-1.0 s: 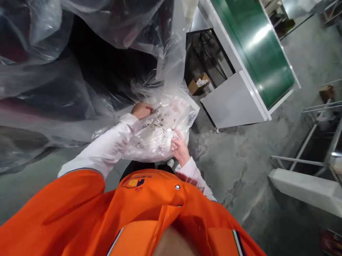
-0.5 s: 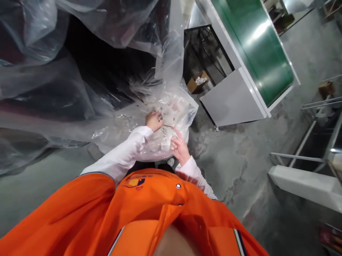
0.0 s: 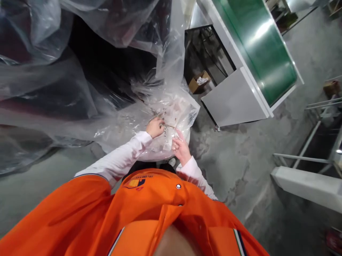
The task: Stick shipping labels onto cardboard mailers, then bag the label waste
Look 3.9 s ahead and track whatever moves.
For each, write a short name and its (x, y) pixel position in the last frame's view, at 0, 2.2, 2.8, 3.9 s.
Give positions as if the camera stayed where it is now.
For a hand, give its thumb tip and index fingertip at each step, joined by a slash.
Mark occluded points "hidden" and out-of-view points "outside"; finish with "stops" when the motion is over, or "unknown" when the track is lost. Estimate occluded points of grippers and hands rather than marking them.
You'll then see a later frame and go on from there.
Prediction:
clear plastic bag of white label waste: (166, 125) (161, 120) (165, 122) (175, 123)
large translucent plastic sheet: (48, 110) (22, 88) outside (111, 127)
left hand: (161, 126)/(164, 122) (112, 128)/(121, 108) (67, 101)/(64, 87) (164, 149)/(162, 146)
right hand: (172, 140)/(174, 128) (126, 118)/(128, 116) (180, 132)/(177, 130) (189, 137)/(191, 136)

